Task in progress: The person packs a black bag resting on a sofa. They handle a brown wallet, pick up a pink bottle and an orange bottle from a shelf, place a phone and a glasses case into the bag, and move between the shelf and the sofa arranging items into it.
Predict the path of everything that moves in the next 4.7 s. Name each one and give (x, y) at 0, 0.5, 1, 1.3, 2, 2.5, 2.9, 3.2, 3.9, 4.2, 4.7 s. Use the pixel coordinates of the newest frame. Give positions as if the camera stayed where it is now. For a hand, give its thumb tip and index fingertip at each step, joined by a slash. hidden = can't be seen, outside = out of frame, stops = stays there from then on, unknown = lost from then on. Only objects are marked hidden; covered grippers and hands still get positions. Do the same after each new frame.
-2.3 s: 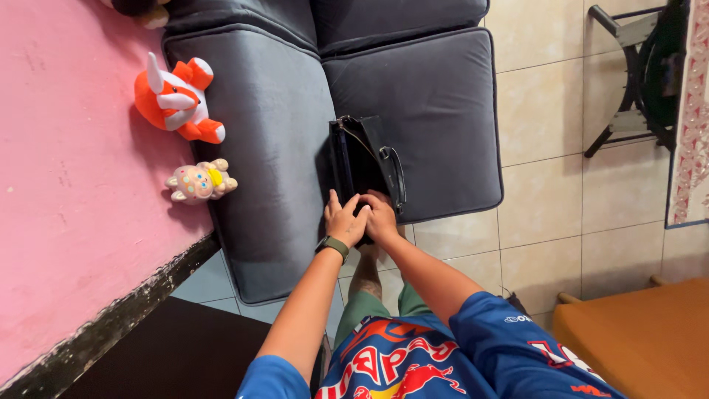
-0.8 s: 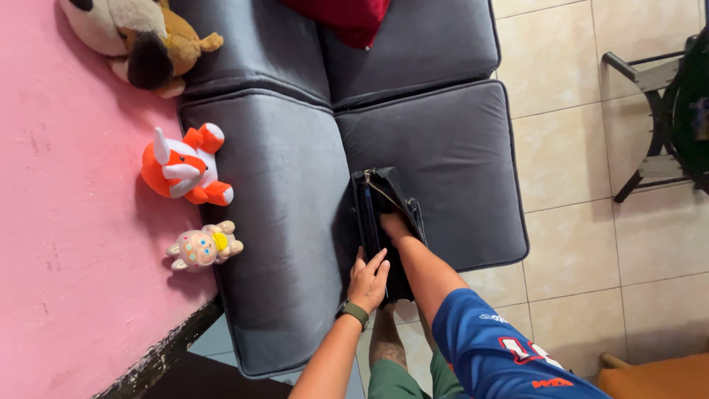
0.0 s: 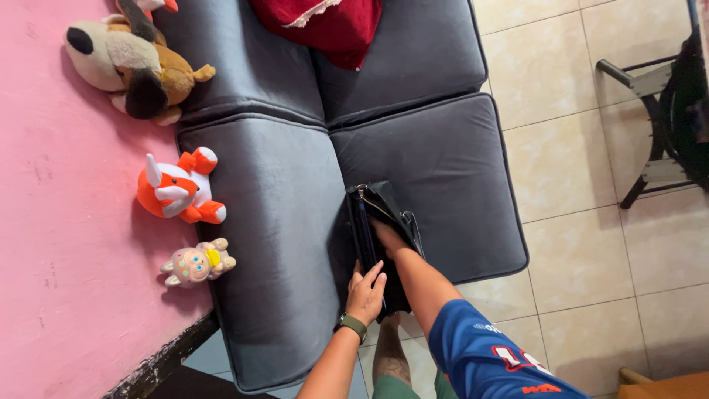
black glasses case: hidden (381, 255) (353, 295) (292, 390) outside outside outside outside outside outside outside
left hand: (383, 277)/(381, 262) (376, 281)/(373, 285) (350, 319)/(343, 299) outside/(279, 365) outside outside outside outside outside outside outside
right hand: (370, 217)/(363, 225) (375, 252)/(371, 260) (359, 307)/(354, 304) outside/(297, 386) outside outside outside outside outside outside outside

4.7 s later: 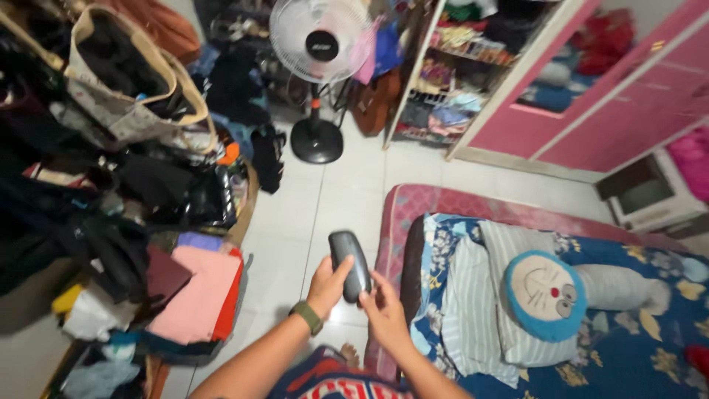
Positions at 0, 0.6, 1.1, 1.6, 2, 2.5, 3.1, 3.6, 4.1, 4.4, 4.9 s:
black glasses case: (350, 266) (329, 152) (313, 74) (299, 21) (293, 16) outside outside outside hidden hidden hidden
left hand: (349, 258)/(350, 258) (326, 144)/(330, 151) (311, 69)/(314, 75) (292, 17)/(296, 21) (272, 14)/(279, 22) outside outside outside outside outside outside
right hand: (363, 295)/(369, 274) (343, 173)/(348, 156) (323, 93)/(329, 78) (313, 31)/(313, 22) (305, 18)/(305, 11) outside outside outside outside outside outside

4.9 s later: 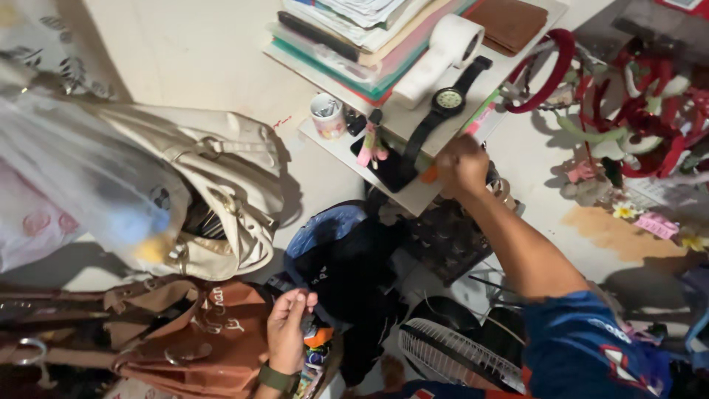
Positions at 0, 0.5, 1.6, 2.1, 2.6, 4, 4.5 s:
left hand: (300, 297)/(307, 294) (280, 366)/(284, 389) outside outside outside unknown
right hand: (443, 153)/(445, 153) (334, 304)/(364, 303) outside outside outside unknown

